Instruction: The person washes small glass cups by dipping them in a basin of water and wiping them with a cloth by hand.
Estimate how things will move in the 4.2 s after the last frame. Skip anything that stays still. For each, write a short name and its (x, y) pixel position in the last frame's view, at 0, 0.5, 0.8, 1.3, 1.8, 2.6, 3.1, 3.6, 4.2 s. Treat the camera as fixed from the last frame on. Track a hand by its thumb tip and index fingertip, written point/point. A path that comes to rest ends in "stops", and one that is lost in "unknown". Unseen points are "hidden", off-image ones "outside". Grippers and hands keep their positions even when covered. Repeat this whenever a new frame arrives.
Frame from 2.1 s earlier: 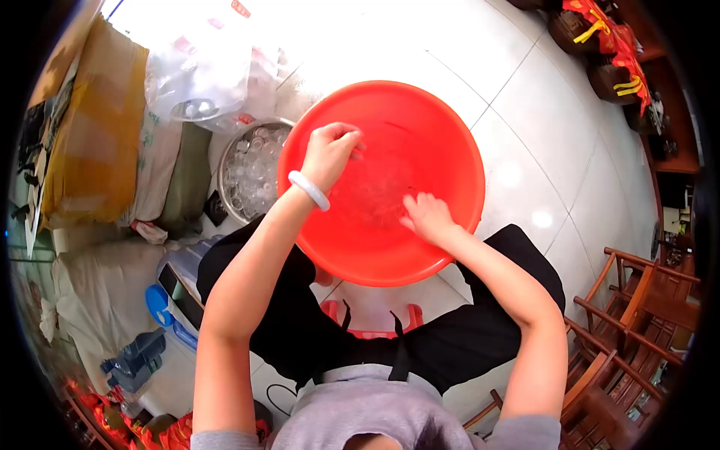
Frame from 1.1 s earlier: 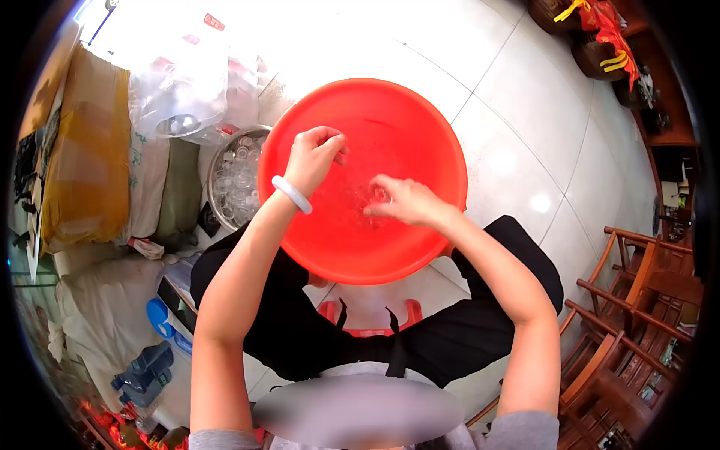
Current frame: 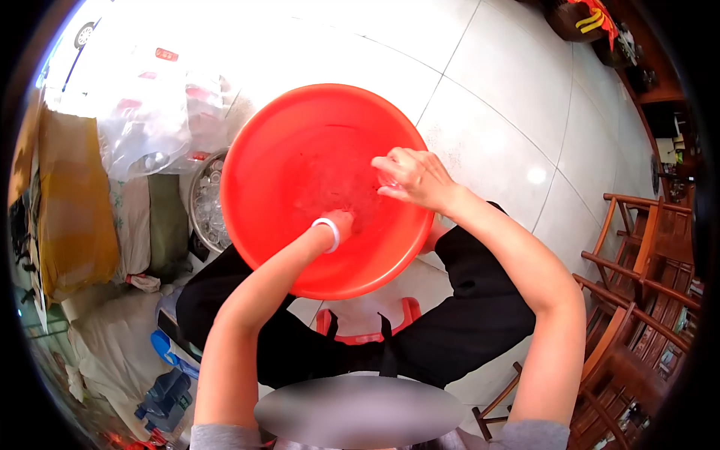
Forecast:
small clear glass cup: (389, 178) (384, 165) (385, 163) (388, 164) (356, 158) (340, 151) hidden hidden hidden
small clear glass cup: hidden hidden hidden hidden (329, 202) (319, 196) (278, 198) (292, 207) hidden
small white cloth: hidden hidden hidden hidden hidden (344, 187) (306, 204) (295, 196) (284, 198)
left hand: (350, 230)/(348, 222) (367, 209)/(365, 200) (380, 214)/(374, 210) (363, 180)/(365, 193) (313, 177)/(340, 201) (300, 171)/(332, 173) (266, 178)/(284, 189) (267, 180)/(297, 187) (285, 189)/(305, 186)
right hand: (385, 191)/(381, 166) (380, 176)/(381, 148) (381, 174)/(383, 146) (381, 176)/(387, 148) (342, 164)/(357, 137) (362, 128)/(336, 134) (340, 179)/(345, 181) (304, 206)/(300, 178) (292, 223)/(280, 193)

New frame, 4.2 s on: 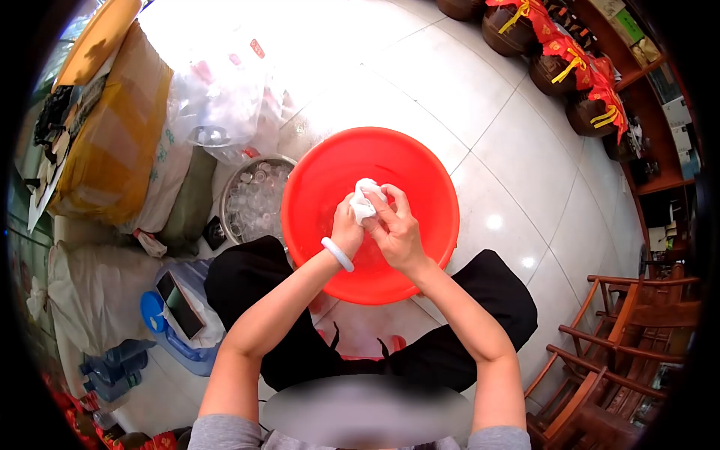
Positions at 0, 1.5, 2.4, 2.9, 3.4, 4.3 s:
small white cloth: (364, 199) (395, 206) (400, 204) (402, 202) (403, 206) (394, 194)
left hand: (363, 195)/(375, 199) (392, 211)/(398, 190) (393, 217)/(398, 216) (395, 218)/(400, 215) (393, 215)/(400, 207) (395, 214)/(382, 169)
right hand: (373, 216)/(373, 191) (406, 205)/(401, 199) (360, 282)/(357, 271) (360, 292)/(355, 276) (327, 263)/(308, 228) (411, 203)/(399, 201)

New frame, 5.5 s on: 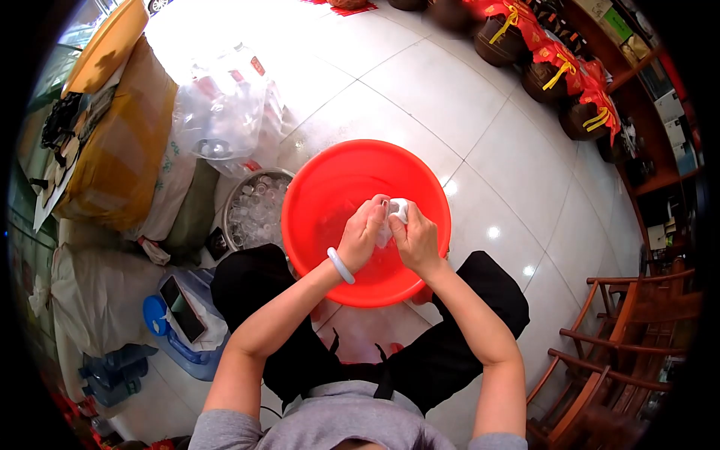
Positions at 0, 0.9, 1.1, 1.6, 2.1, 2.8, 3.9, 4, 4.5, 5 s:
small clear glass cup: (380, 219) (368, 227) (373, 220) (380, 213) (375, 206) (382, 219) (379, 220) (383, 222) (382, 213) (370, 206)
small white cloth: (395, 214) (378, 212) (383, 221) (393, 215) (416, 209) (425, 205) (395, 219) (400, 218) (414, 212) (405, 210)
left hand: (382, 209)/(389, 206) (365, 202)/(382, 218) (362, 204)/(379, 218) (367, 201)/(390, 214) (367, 187)/(387, 204) (376, 195)/(401, 219) (378, 201)/(397, 216) (379, 206)/(394, 220) (377, 196)/(398, 221) (354, 185)/(389, 224)
right hand: (390, 218)/(397, 205) (374, 226)/(376, 210) (390, 208)/(380, 209) (382, 225)/(388, 213) (430, 190)/(410, 205) (442, 195)/(417, 203) (391, 232)/(397, 218) (398, 224)/(408, 221) (414, 204)/(405, 214) (409, 205)/(400, 214)

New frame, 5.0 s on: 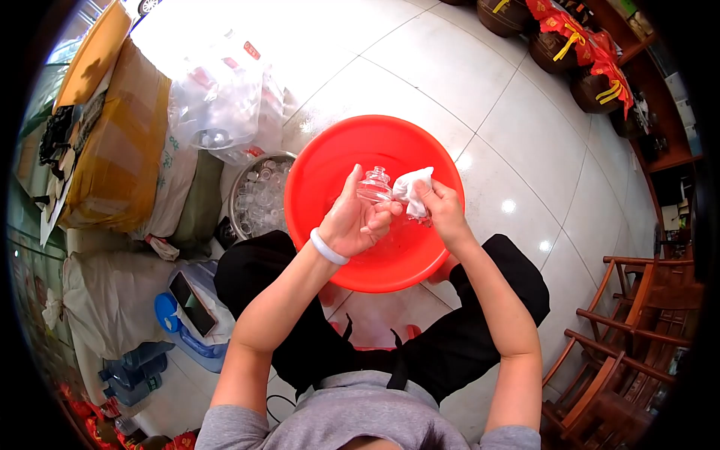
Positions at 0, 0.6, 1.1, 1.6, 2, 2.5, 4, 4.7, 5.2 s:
small clear glass cup: (423, 217) (436, 203) (420, 205) (389, 212) (382, 210) hidden hidden (399, 204) (392, 206)
small clear glass cup: (375, 187) (392, 210) (392, 196) (383, 188) (376, 187) hidden hidden (388, 183) (389, 186)
small white cloth: (414, 189) (428, 180) (435, 181) (437, 179) (456, 181) (457, 191) (402, 181) (415, 173) (428, 163)
left hand: (356, 165)/(396, 206) (385, 193)/(400, 194) (380, 183)/(416, 195) (368, 176)/(403, 191) (364, 172)/(392, 189) (372, 206)/(362, 205) (390, 176)/(408, 203) (379, 167)/(407, 185) (382, 166)/(403, 183)
right hand: (417, 184)/(408, 193) (449, 171)/(423, 173) (438, 180)/(427, 171) (438, 176)/(430, 169) (462, 179)/(451, 168) (459, 188)/(448, 186) (405, 184)/(403, 177) (414, 172)/(407, 182) (425, 174)/(428, 143)

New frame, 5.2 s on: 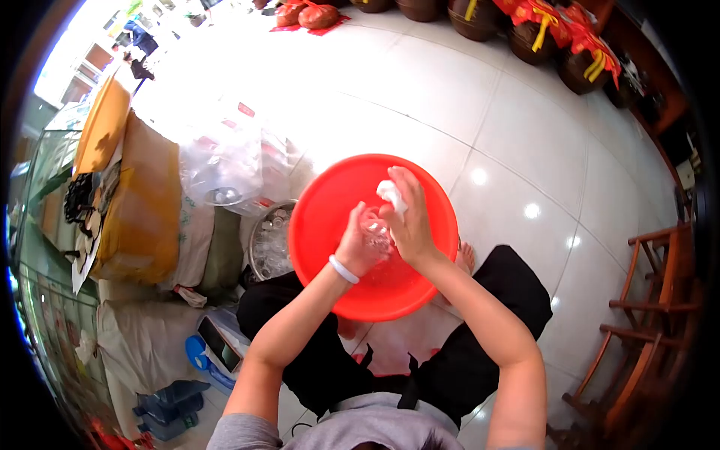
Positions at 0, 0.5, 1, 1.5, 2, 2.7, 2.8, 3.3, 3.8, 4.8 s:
small clear glass cup: (378, 240) hidden hidden hidden hidden hidden hidden hidden hidden (352, 248)
small clear glass cup: (372, 222) hidden hidden hidden (341, 221) hidden hidden hidden (361, 248) (360, 227)
small white cloth: (390, 196) (371, 217) (380, 230) (386, 245) (393, 225) (350, 251) (357, 246) (355, 253) (365, 251) (369, 244)
left hand: (362, 204)/(385, 216) (374, 214)/(392, 222) (374, 226)/(388, 260) (355, 230)/(360, 233) (335, 219)/(347, 215) (354, 233)/(363, 237) (351, 227)/(360, 228) (353, 226)/(365, 231) (354, 232)/(363, 238) (347, 221)/(363, 222)
right hand: (385, 208)/(391, 177) (365, 229)/(377, 202) (365, 243)/(379, 224) (380, 249)/(387, 243) (392, 210)/(388, 223) (347, 258)/(350, 245) (356, 244)/(355, 236) (352, 266)/(353, 244) (360, 244)/(371, 248) (361, 246)/(371, 248)

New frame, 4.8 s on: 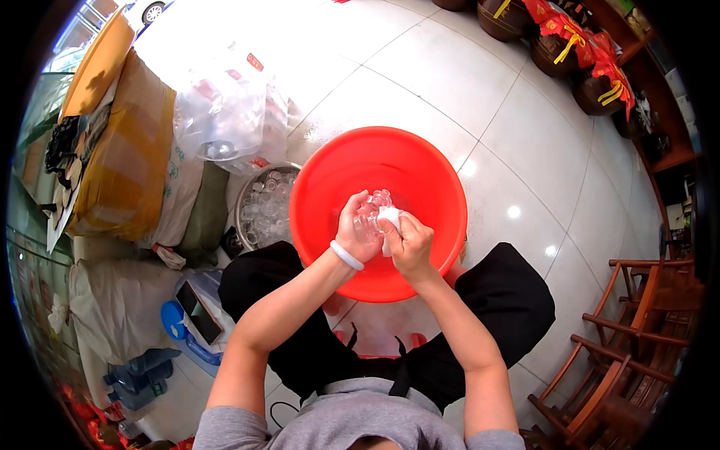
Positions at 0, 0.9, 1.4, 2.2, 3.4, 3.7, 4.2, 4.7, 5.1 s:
small clear glass cup: (366, 223) (374, 225) (378, 226) (388, 232) (390, 259) (368, 218) (368, 228) hidden hidden
small clear glass cup: (378, 202) (369, 189) hidden hidden hidden (381, 197) (379, 204) (263, 157) hidden
small white cloth: (389, 222) (371, 216) (385, 205) (407, 196) (403, 214) (424, 187) (424, 204) (423, 214) (423, 216)
left hand: (365, 194)/(382, 197) (353, 183)/(374, 185) (370, 194)/(387, 197) (388, 194)/(404, 204) (404, 217)/(413, 232) (376, 183)/(393, 187) (381, 220)/(381, 213) (272, 159)/(268, 159) (255, 218)/(251, 222)
right hand: (381, 222)/(390, 227) (369, 232)/(372, 206) (376, 209)/(386, 203) (406, 196)/(403, 177) (414, 206)/(395, 215) (431, 177)/(417, 196) (420, 215)/(425, 213) (420, 223)/(432, 222) (420, 222)/(433, 223)

